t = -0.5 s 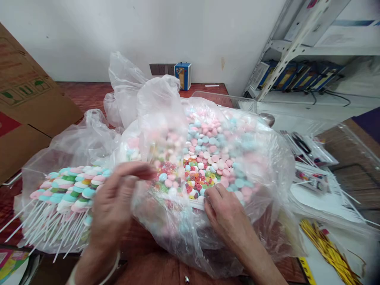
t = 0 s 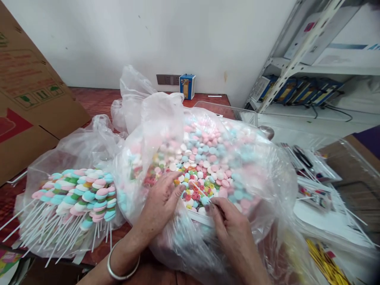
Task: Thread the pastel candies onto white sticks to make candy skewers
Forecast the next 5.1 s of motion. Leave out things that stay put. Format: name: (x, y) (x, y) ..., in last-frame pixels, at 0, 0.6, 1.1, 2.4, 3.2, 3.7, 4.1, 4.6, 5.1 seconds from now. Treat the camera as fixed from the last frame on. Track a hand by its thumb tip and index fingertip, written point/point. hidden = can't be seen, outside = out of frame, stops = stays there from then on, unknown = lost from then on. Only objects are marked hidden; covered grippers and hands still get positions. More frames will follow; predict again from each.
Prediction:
white skewer stick: (203, 194) (224, 193) (246, 191) (231, 199) (214, 197) (207, 200) (222, 188) (212, 192) (217, 194)
blue and white macaron candy: hidden hidden hidden (218, 186) (206, 176) (203, 186) (219, 185) (209, 189) (214, 192)
left hand: (184, 186)/(185, 175) (188, 198)/(192, 196) (209, 182)/(218, 184) (225, 190)/(222, 178) (210, 180)/(210, 168) (201, 192)/(209, 183) (187, 185)/(194, 174) (190, 176)/(193, 179) (186, 183)/(186, 183)
right hand: (213, 205)/(208, 207) (219, 209)/(211, 209) (242, 204)/(231, 203) (222, 195)/(219, 182) (215, 208)/(202, 213) (207, 203)/(203, 217) (229, 200)/(225, 195) (220, 203)/(218, 205) (228, 205)/(225, 207)

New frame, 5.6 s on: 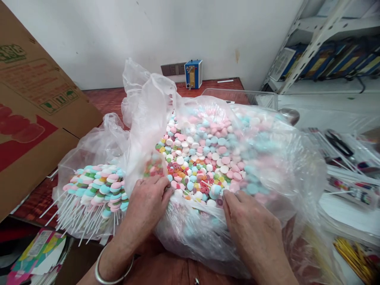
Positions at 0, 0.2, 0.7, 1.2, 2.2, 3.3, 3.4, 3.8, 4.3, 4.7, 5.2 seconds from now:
white skewer stick: (218, 192) (214, 192) (216, 191) (208, 192) (218, 195) (203, 198) (203, 198) (203, 197) (217, 196) (221, 194) (216, 193)
blue and white macaron candy: (216, 191) (213, 190) (212, 190) (204, 189) (214, 193) (203, 195) (202, 194) (202, 194) (216, 194) (220, 191) (215, 192)
purple gummy ring: hidden hidden hidden hidden (191, 178) (196, 179) (196, 181) (196, 185) (212, 187) (216, 185) (212, 185)
left hand: (170, 187)/(168, 190) (186, 180)/(188, 182) (183, 180)/(185, 183) (181, 178)/(186, 173) (194, 178)/(196, 178) (197, 170)/(199, 171) (196, 171)/(200, 175) (192, 174)/(202, 179) (195, 164)/(204, 164) (202, 163)/(204, 163) (207, 168)/(212, 172)
right hand: (231, 202)/(230, 207) (230, 203)/(224, 206) (222, 197)/(221, 202) (215, 198)/(211, 198) (228, 200)/(224, 207) (209, 206)/(203, 214) (209, 206)/(203, 215) (211, 205)/(202, 211) (226, 205)/(222, 214) (227, 201)/(225, 212) (224, 202)/(219, 213)

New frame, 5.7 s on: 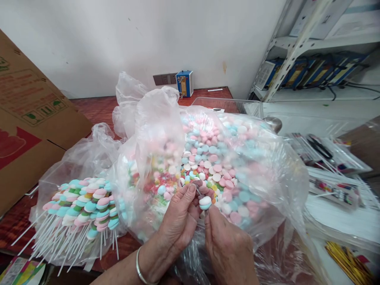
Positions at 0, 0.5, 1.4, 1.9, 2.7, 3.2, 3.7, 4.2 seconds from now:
white skewer stick: (207, 208) (206, 209) (207, 209) (209, 212) (209, 213) (210, 212) (209, 206) (204, 200)
blue and white macaron candy: (205, 203) (205, 204) (206, 205) (208, 207) (209, 208) (209, 207) (205, 201) (198, 192)
purple gummy ring: (201, 196) (200, 197) (203, 197) (205, 199) hidden hidden (201, 194) (194, 186)
left hand: (197, 184)/(200, 183) (196, 185)/(200, 183) (200, 189)/(203, 188) (202, 191)/(206, 192) (204, 195)/(208, 196) (205, 196)/(211, 196) (197, 188)/(206, 188) (191, 181)/(199, 179)
right hand: (213, 215)/(208, 224) (211, 214)/(207, 223) (213, 213)/(207, 216) (212, 214)/(209, 223) (211, 216)/(206, 218) (213, 214)/(210, 225) (217, 220)/(206, 215) (212, 212)/(204, 210)

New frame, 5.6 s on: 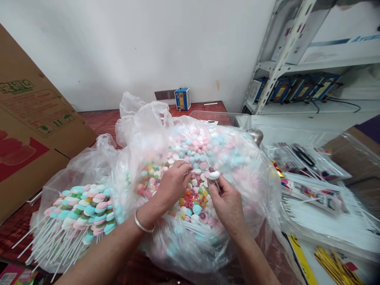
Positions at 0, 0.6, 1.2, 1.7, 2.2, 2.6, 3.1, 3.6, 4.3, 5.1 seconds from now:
white skewer stick: (216, 182) (196, 171) (202, 186) (192, 204) (190, 204) (187, 204) (186, 208) (207, 196) (203, 198) (199, 194)
blue and white macaron candy: (214, 176) (193, 169) (201, 182) (196, 212) (193, 214) (189, 210) (185, 206) (210, 197) (206, 201) (202, 196)
purple gummy ring: (211, 169) (206, 173) (199, 176) (193, 204) (190, 206) (186, 204) (197, 198) (206, 194) (201, 198) (196, 193)
pink and white macaron candy: (196, 172) (181, 181) (189, 190) (179, 178) (181, 182) (180, 184) (190, 186) (199, 188) (194, 193) (191, 188)
left hand: (193, 172)/(195, 173) (183, 181)/(181, 178) (190, 193)/(192, 186) (180, 181)/(176, 168) (183, 186)/(180, 172) (180, 188)/(184, 176) (178, 194)/(185, 184) (176, 195)/(182, 192) (173, 182)/(176, 185) (178, 183)/(182, 182)
right hand: (211, 183)/(207, 187) (198, 175)/(194, 176) (191, 188)/(191, 179) (193, 220)/(189, 228) (190, 218)/(183, 232) (186, 213)/(179, 225) (182, 208)/(180, 223) (219, 208)/(219, 213) (213, 207)/(215, 216) (207, 205)/(208, 209)

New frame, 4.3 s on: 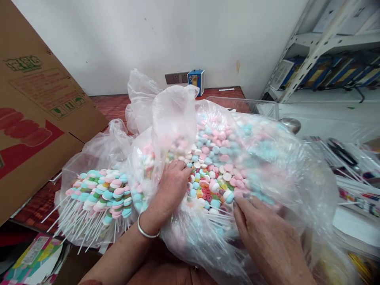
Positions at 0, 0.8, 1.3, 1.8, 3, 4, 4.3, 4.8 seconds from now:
white skewer stick: (224, 193) (219, 188) (219, 186) (214, 189) (207, 197) (231, 202) (216, 211) (206, 218)
blue and white macaron candy: (228, 196) (221, 190) (222, 188) (218, 193) (209, 201) (235, 208) (219, 216) (209, 224)
purple gummy ring: (222, 192) (216, 186) (217, 184) (212, 187) (205, 196) (230, 199) (214, 208) (205, 216)
pink and white macaron candy: (214, 186) (209, 181) (209, 176) (205, 179) (200, 186) (223, 186) (209, 196) (199, 204)
large clear plastic bag of candies: (220, 172) (220, 172) (220, 172) (220, 172) (220, 172) (220, 172) (225, 177) (222, 179)
left hand: (189, 173)/(191, 176) (194, 174)/(198, 173) (199, 169)/(194, 167) (196, 167)/(193, 168) (196, 178)/(193, 173) (213, 191)/(219, 182) (172, 196)/(177, 191) (167, 195)/(174, 191)
right hand: (238, 204)/(239, 213) (228, 200)/(228, 203) (230, 200)/(226, 198) (226, 200)/(219, 204) (216, 210)/(207, 209) (236, 220)/(226, 228) (222, 226)/(213, 231) (209, 233)/(201, 243)

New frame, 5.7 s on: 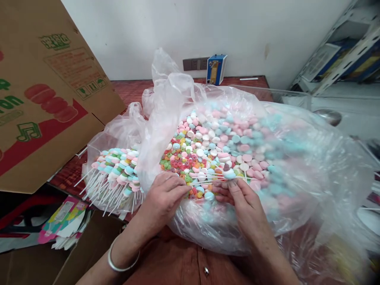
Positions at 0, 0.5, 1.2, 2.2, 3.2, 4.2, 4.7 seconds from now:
white skewer stick: (227, 169) (211, 201) (228, 201) (224, 200) (234, 167) (212, 134) (219, 144)
blue and white macaron candy: (229, 174) (215, 205) (232, 206) (228, 205) (236, 171) (210, 129) (216, 139)
purple gummy ring: (227, 168) (208, 199) (226, 198) (222, 198) (232, 165) (207, 124) (213, 133)
pink and white macaron candy: (224, 158) (200, 189) (219, 186) (215, 187) (227, 157) (205, 120) (211, 126)
small gummy ring: hidden (190, 180) (201, 192) (214, 178) (224, 151) hidden hidden
blue and white macaron candy: hidden hidden hidden hidden hidden (191, 150) (201, 153)
left hand: (184, 192)/(194, 190) (193, 176)/(189, 177) (200, 192)/(202, 196) (216, 174)/(221, 175) (207, 149)/(214, 151) (192, 146)/(194, 143) (201, 150)/(197, 140)
right hand: (228, 178)/(220, 184) (223, 220)/(217, 223) (233, 216)/(232, 228) (234, 222)/(224, 207) (238, 180)/(238, 194) (208, 136)/(206, 140) (208, 148)/(207, 150)

